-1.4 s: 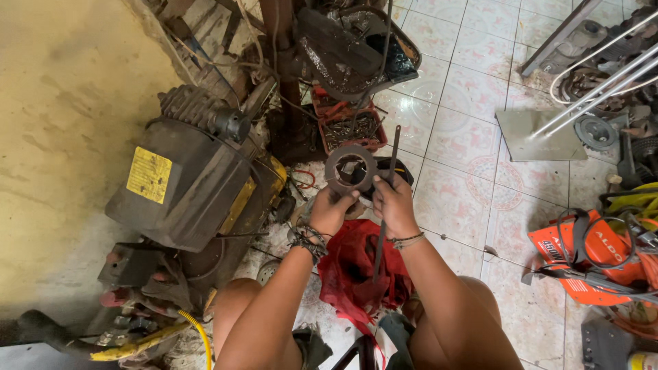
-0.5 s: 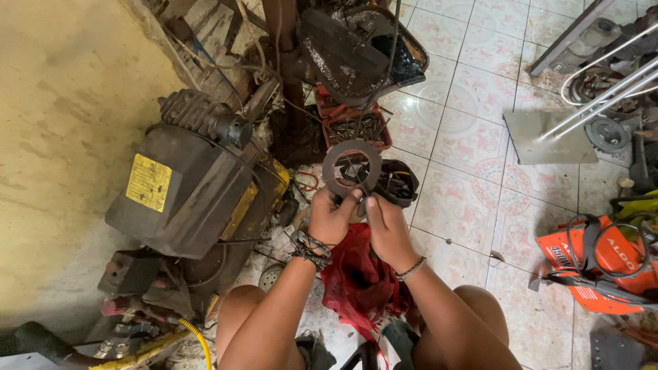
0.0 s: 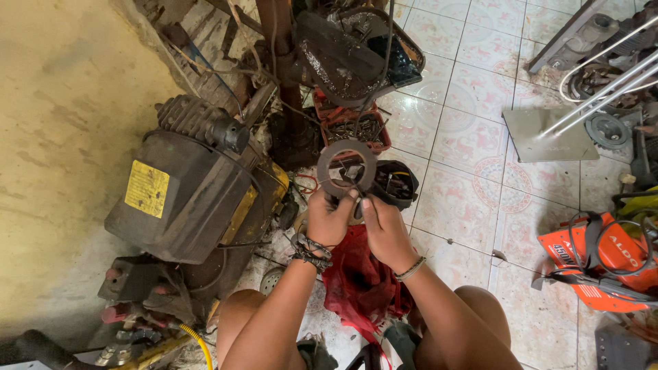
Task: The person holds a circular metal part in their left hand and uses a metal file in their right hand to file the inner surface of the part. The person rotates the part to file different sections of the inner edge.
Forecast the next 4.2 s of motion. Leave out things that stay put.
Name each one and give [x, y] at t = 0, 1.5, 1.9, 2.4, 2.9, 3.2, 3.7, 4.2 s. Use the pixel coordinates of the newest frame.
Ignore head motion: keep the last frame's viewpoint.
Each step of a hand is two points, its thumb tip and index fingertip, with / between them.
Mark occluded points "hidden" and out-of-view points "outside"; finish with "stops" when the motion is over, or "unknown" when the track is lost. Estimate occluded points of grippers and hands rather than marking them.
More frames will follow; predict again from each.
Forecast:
flat metal ring: [347, 169] [335, 164] [338, 165] [334, 165] [337, 167] [333, 164] [343, 171] [341, 167]
left hand: [351, 190]/[355, 192] [337, 188]/[343, 193] [341, 190]/[346, 195] [338, 190]/[342, 196] [341, 191]/[344, 200] [338, 186]/[342, 191] [347, 195]/[350, 194] [347, 190]/[348, 191]

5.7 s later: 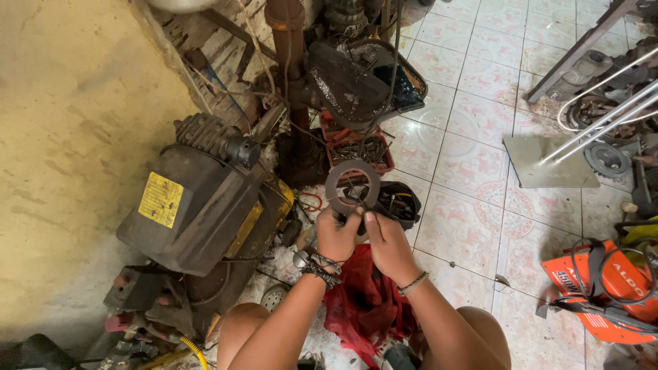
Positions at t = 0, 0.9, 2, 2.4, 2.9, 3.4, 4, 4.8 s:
flat metal ring: [353, 188] [344, 183] [336, 178] [335, 178] [342, 183] [350, 187] [342, 184] [336, 181]
left hand: [356, 210]/[359, 211] [348, 203]/[353, 206] [341, 203]/[344, 203] [340, 200]/[344, 201] [348, 207]/[350, 209] [354, 210]/[356, 215] [347, 206]/[350, 209] [342, 205]/[346, 210]

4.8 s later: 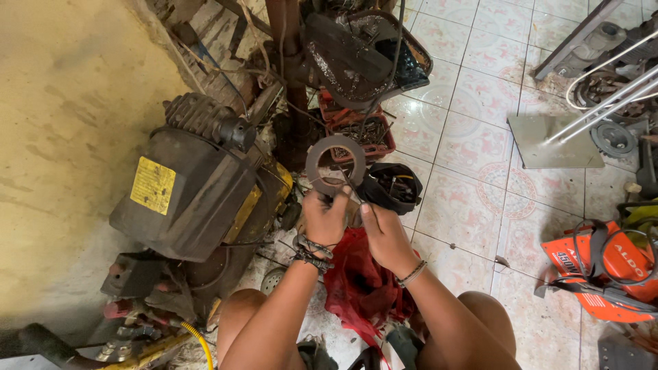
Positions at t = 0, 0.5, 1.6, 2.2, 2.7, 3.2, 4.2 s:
flat metal ring: [335, 165] [352, 174] [341, 167] [348, 171] [333, 165] [342, 169] [349, 171]
left hand: [342, 190]/[346, 195] [355, 197]/[358, 203] [348, 191]/[352, 193] [353, 195]/[357, 196] [339, 190]/[343, 204] [349, 190]/[353, 196] [355, 198]/[357, 198]

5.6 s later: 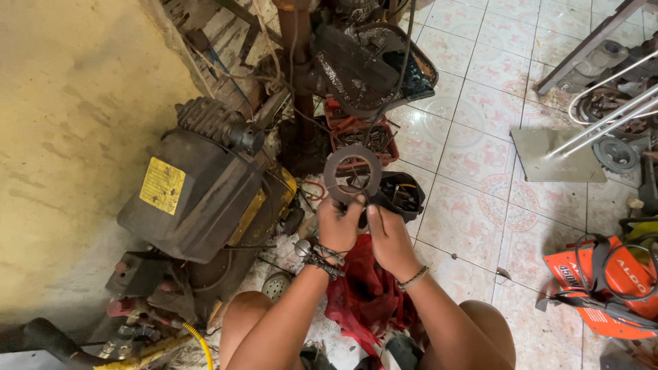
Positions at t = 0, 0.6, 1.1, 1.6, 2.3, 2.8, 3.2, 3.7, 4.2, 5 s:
flat metal ring: [353, 175] [333, 166] [341, 171] [356, 178] [353, 178] [354, 177] [351, 174] [337, 168] [336, 163] [345, 165]
left hand: [355, 199]/[360, 204] [341, 187]/[345, 194] [344, 192]/[349, 204] [360, 202]/[362, 205] [357, 200]/[362, 209] [355, 200]/[359, 204] [356, 200]/[359, 201] [345, 188]/[349, 193] [345, 186]/[348, 183] [352, 189]/[354, 184]

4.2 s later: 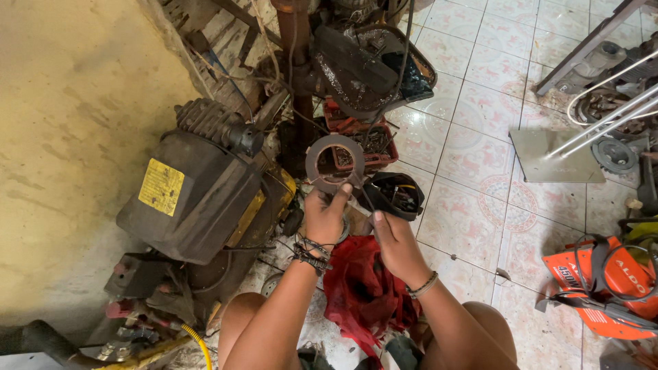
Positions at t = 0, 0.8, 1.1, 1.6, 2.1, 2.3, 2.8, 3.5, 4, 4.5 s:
flat metal ring: [335, 164] [344, 167] [345, 167] [346, 171] [344, 173] [359, 180] [345, 175] [360, 184] [355, 180] [352, 178]
left hand: [345, 187]/[347, 184] [352, 191]/[354, 185] [351, 191]/[356, 184] [354, 193]/[357, 192] [352, 190]/[357, 190] [362, 202]/[365, 202] [354, 197]/[356, 196] [363, 206]/[368, 211] [358, 203]/[361, 207] [355, 200]/[360, 204]

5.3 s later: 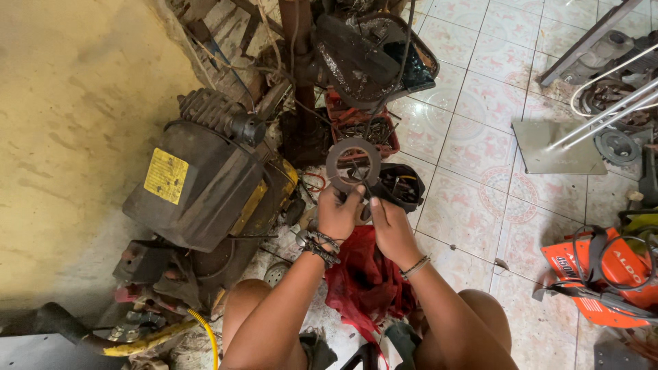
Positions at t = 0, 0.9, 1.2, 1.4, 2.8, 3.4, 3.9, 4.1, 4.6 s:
flat metal ring: [354, 165] [358, 169] [341, 160] [357, 167] [356, 169] [360, 169] [350, 165] [364, 171] [351, 164]
left hand: [357, 186]/[361, 189] [361, 191]/[363, 195] [350, 182]/[353, 188] [359, 189]/[363, 193] [358, 192]/[361, 195] [361, 191]/[365, 196] [357, 185]/[359, 184] [366, 196]/[368, 200] [357, 185]/[360, 185]

